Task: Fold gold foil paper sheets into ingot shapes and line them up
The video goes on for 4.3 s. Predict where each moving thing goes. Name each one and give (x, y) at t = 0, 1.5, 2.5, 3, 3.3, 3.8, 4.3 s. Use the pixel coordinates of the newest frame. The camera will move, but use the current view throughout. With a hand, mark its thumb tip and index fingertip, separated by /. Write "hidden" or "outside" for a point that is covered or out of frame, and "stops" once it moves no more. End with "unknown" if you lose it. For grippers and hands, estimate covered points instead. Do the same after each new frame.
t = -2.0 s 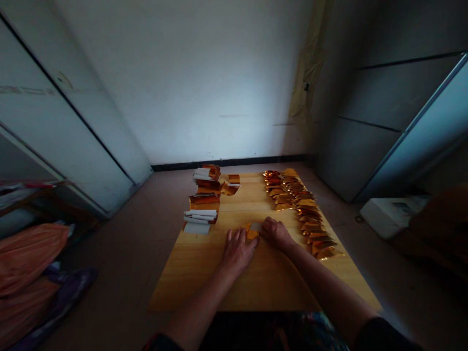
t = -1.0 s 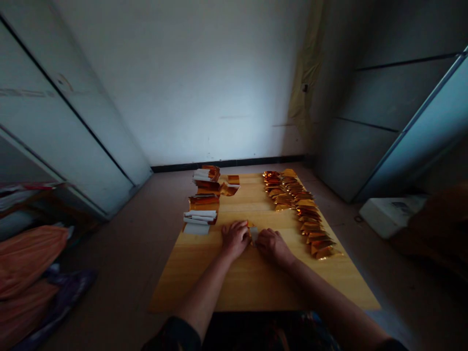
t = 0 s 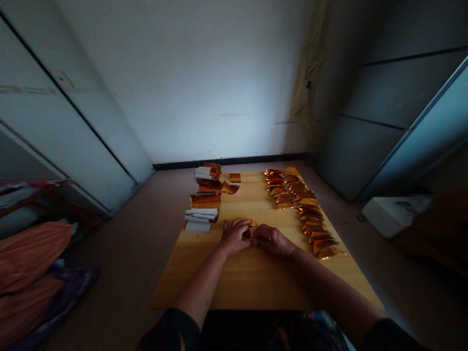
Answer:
left hand: (254, 243)/(250, 235) (252, 240)/(251, 236) (250, 234)/(254, 227) (246, 232)/(256, 231) (253, 234)/(256, 232) stops
right hand: (257, 241)/(253, 242) (262, 234)/(259, 235) (257, 247)/(255, 248) (263, 242)/(263, 246) (266, 240)/(267, 240) (263, 238)/(264, 241) (263, 240)/(264, 243)

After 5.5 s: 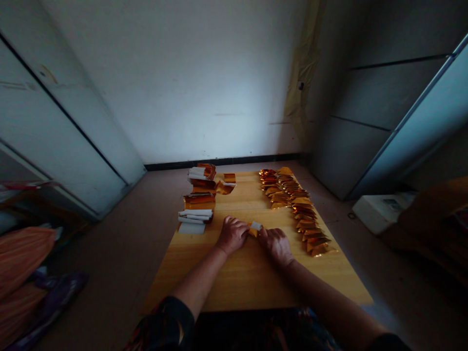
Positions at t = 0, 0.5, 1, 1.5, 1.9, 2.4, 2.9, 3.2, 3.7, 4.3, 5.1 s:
right hand: (262, 234)/(262, 236) (262, 238)/(261, 239) (264, 234)/(261, 234) (268, 230)/(265, 230) (265, 230)/(263, 232) (266, 232)/(263, 230) (267, 227)/(266, 229) (266, 227)/(266, 229) (266, 225)/(265, 225) (259, 225)/(258, 225) (264, 228)/(262, 226)

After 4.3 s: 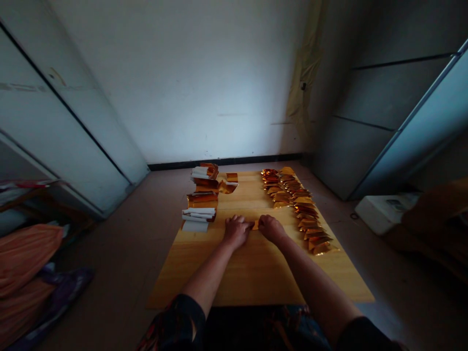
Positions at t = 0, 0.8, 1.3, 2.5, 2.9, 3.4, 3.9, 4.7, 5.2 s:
left hand: (249, 227)/(254, 224) (246, 227)/(253, 225) (245, 228)/(253, 224) (245, 229)/(252, 225) (243, 230)/(247, 229) (243, 234)/(247, 229) (241, 236)/(246, 231) stops
right hand: (261, 224)/(259, 224) (266, 227)/(263, 225) (267, 221)/(264, 218) (259, 221)/(255, 220) (253, 224)/(256, 221) (260, 220)/(258, 218) (252, 223)/(257, 216) (250, 225)/(255, 218) (262, 226)/(260, 222)

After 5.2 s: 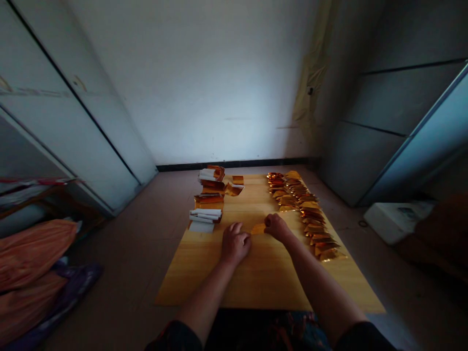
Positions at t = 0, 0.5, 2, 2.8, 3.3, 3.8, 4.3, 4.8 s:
gold foil paper sheet: (258, 229) (261, 230) (260, 228) (262, 227) (264, 224) (288, 219) (288, 215) (288, 212)
left hand: (248, 238)/(250, 236) (255, 233)/(257, 232) (251, 227)/(254, 226) (252, 230)/(255, 227) (252, 227)/(255, 226) (274, 220)/(278, 221) (274, 217)/(277, 219) (274, 215)/(278, 217)
right hand: (267, 230)/(266, 225) (267, 233)/(263, 227) (268, 227)/(266, 227) (273, 228)/(271, 228) (276, 228)/(274, 226) (287, 254)/(285, 259) stops

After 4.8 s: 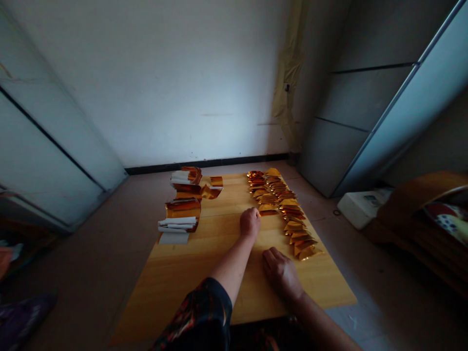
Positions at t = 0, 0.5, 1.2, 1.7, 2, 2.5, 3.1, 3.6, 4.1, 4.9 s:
gold foil paper sheet: hidden hidden hidden (185, 219) (187, 215) (189, 213) (185, 214) (201, 212) (237, 237) (234, 252)
left hand: (255, 215)/(259, 217) (255, 219)/(257, 216) (190, 224)/(189, 232) (199, 230)/(196, 225) (196, 223)/(197, 226) (191, 217)/(191, 223) (186, 215)/(189, 219) (188, 207)/(189, 209) (225, 248)/(220, 247) (230, 262)/(231, 249)
right hand: (267, 257)/(266, 264) (267, 257)/(266, 264) (267, 256)/(266, 263) (266, 257)/(265, 262) (265, 256)/(265, 262) (265, 256)/(266, 263) (266, 256)/(265, 262) (260, 260)/(259, 265) (244, 222)/(249, 214) (234, 233)/(236, 226)

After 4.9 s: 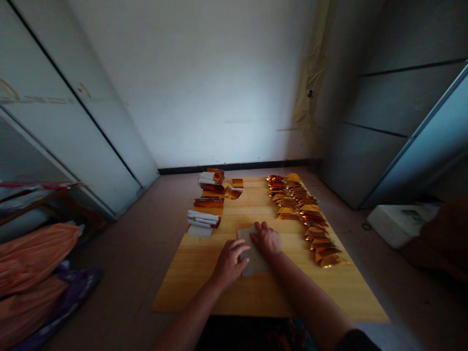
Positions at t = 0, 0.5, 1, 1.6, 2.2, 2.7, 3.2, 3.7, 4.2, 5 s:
gold foil paper sheet: (253, 251) (256, 247) (252, 235) (249, 236) (248, 234) (248, 233) stops
left hand: (249, 259)/(250, 247) (254, 264)/(259, 256) (244, 236)/(248, 234) (246, 244)/(247, 238) (244, 241)/(245, 236) (246, 239)/(245, 238) (246, 237)/(246, 232) (245, 236)/(245, 231) (237, 239)/(245, 231) (241, 237)/(241, 224)
right hand: (253, 232)/(255, 227) (260, 233)/(258, 229) (262, 232)/(261, 236) (260, 232)/(261, 229) (260, 228)/(260, 227) (258, 228)/(262, 226) (256, 236)/(262, 222) (257, 238)/(261, 222) (268, 235)/(263, 225) (261, 235)/(260, 223)

